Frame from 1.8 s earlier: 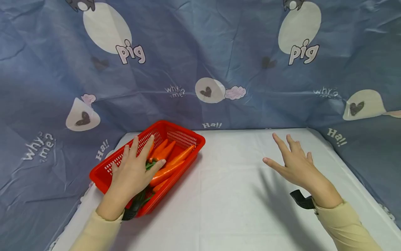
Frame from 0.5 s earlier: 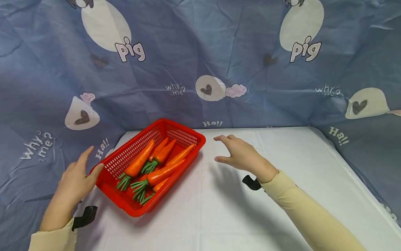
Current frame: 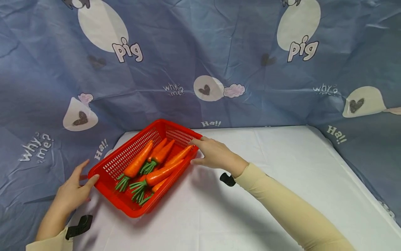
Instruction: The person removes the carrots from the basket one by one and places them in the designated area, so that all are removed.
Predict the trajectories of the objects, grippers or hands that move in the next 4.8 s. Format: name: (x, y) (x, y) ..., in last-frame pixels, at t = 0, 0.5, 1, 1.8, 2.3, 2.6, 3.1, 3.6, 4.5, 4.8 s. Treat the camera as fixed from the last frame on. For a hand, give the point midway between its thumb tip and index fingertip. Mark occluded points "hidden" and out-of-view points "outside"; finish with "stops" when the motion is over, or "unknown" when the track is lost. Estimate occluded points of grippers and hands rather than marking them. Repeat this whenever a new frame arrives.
orange toy carrot with green top: (162, 174) (162, 174) (162, 174) (162, 174) (160, 176) (159, 174) (158, 166) (164, 158) (191, 144) (200, 143)
right hand: (186, 153) (166, 161) (159, 167) (159, 170) (157, 174) (156, 173) (153, 166) (161, 157) (187, 146) (195, 146)

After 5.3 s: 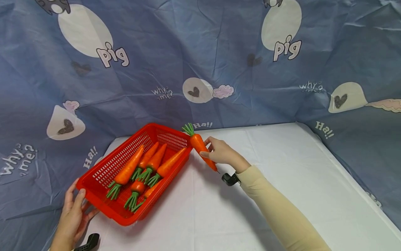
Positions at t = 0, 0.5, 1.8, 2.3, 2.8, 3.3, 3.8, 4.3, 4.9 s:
orange toy carrot with green top: (202, 150) (213, 156) (225, 161) (221, 161) stops
right hand: (198, 150) (208, 156) (222, 162) (219, 161) (217, 160) (218, 159) (216, 150) (193, 144) (152, 158)

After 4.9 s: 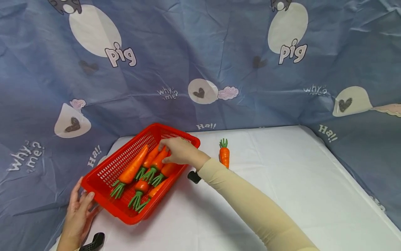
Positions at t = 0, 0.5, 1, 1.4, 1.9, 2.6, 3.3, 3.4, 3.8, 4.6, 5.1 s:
orange toy carrot with green top: (134, 165) (134, 165) (134, 165) (130, 171) (130, 173) (133, 176) (133, 177) (134, 176) (139, 171) (148, 160) (154, 154)
right hand: (157, 157) (136, 167) (130, 174) (124, 171) (129, 170) (133, 171) (134, 175) (136, 174) (139, 171) (146, 160) (151, 155)

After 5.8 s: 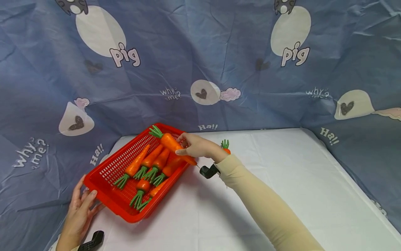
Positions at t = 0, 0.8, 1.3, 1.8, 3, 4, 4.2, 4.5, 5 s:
orange toy carrot with green top: (175, 147) (196, 146) (209, 148) (220, 149) (244, 160) (241, 166) stops
right hand: (172, 148) (191, 146) (204, 148) (216, 149) (240, 160) stops

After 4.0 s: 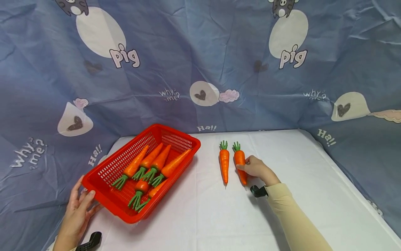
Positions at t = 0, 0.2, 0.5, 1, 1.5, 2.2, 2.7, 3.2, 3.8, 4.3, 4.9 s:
orange toy carrot with green top: (241, 165) (240, 165) (241, 165) (239, 165) (238, 164) (223, 158) stops
right hand: (238, 166) (238, 165) (238, 164) (238, 163) (238, 162) (240, 148) (230, 143) (215, 143) (191, 144) (172, 151) (162, 160)

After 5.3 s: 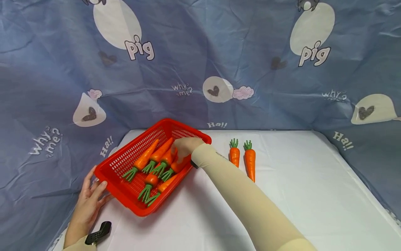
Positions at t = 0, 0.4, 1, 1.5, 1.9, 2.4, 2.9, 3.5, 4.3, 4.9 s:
orange toy carrot with green top: (180, 164) (179, 164) (179, 164) (179, 164) (180, 163) (182, 161) (186, 156) (189, 153) (198, 148) (205, 143)
right hand: (172, 159) (174, 161) (176, 160) (175, 161) (176, 161) (177, 158) (181, 155) (184, 152) (190, 149) (195, 142)

